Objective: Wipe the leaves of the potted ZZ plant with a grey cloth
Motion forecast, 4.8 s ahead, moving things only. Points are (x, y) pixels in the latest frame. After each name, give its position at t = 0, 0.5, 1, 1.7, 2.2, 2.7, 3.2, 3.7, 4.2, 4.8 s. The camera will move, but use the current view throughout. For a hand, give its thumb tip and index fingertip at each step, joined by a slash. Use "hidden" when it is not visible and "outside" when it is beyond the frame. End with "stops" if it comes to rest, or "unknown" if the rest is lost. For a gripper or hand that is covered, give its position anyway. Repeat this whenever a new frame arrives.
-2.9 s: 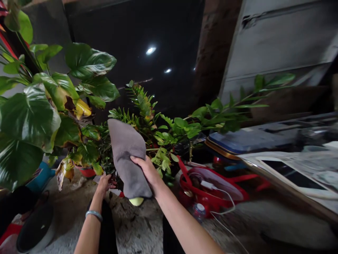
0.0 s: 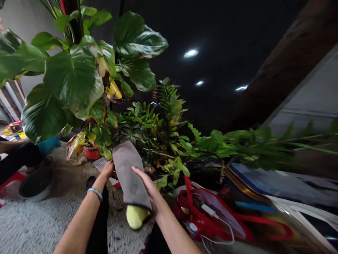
grey cloth with yellow-green underside: (131, 181) (127, 173) (145, 164) (134, 223) (120, 211) (124, 175) (137, 179) (134, 183) (136, 186) (135, 183)
left hand: (118, 164)/(118, 164) (118, 164)/(119, 164) (119, 163)/(118, 166) (133, 218)/(130, 207) (127, 212)/(122, 201) (127, 174)/(120, 160) (140, 179)/(138, 168) (138, 182)/(139, 171) (137, 183)/(139, 174) (136, 181)/(138, 171)
right hand: (131, 166)/(128, 170) (128, 162)/(127, 161) (144, 162)/(141, 164) (132, 220)/(131, 209) (143, 180)/(142, 169) (152, 157)/(152, 161) (149, 173)/(153, 177) (151, 171)/(152, 176) (151, 172)/(151, 176) (151, 175)/(152, 179)

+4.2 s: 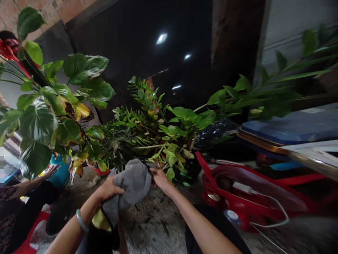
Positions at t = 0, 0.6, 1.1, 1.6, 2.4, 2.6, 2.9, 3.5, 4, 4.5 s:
grey cloth with yellow-green underside: (124, 190) (121, 188) (124, 190) (115, 197) (98, 173) (115, 165) (140, 209) (134, 190) (124, 200) (125, 200)
left hand: (123, 188)/(126, 177) (120, 185)/(123, 175) (121, 188)/(123, 177) (116, 189)/(117, 182) (100, 169)/(100, 162) (113, 165)/(112, 158) (136, 200)/(137, 196) (117, 175)/(123, 181) (109, 162)/(106, 163) (112, 164)/(111, 165)
right hand: (145, 172)/(147, 176) (146, 175)/(149, 178) (147, 174)/(148, 179) (143, 173)/(144, 177) (140, 196)/(141, 199) (142, 205)/(143, 208) (141, 205)/(140, 193) (128, 179)/(136, 169) (118, 190)/(122, 182) (123, 195)/(122, 187)

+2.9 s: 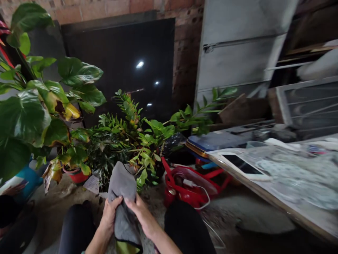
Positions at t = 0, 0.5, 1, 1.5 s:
grey cloth with yellow-green underside: (124, 205) (121, 187) (111, 198) (110, 199)
left hand: (121, 197)/(120, 195) (103, 176)/(108, 182) (92, 165)/(89, 167) (95, 168)/(94, 169)
right hand: (127, 199)/(124, 190) (116, 177)/(122, 169) (106, 188)/(108, 182) (109, 194)/(108, 188)

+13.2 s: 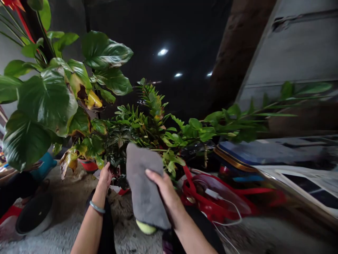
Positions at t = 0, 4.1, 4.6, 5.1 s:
grey cloth with yellow-green underside: (145, 186) (137, 209) (134, 189) (139, 199)
left hand: (111, 162)/(112, 162) (116, 166)/(116, 170) (118, 165)/(117, 170) (121, 170)/(119, 171)
right hand: (144, 170)/(143, 168) (131, 189)/(129, 190) (131, 172)/(130, 172) (138, 176)/(136, 176)

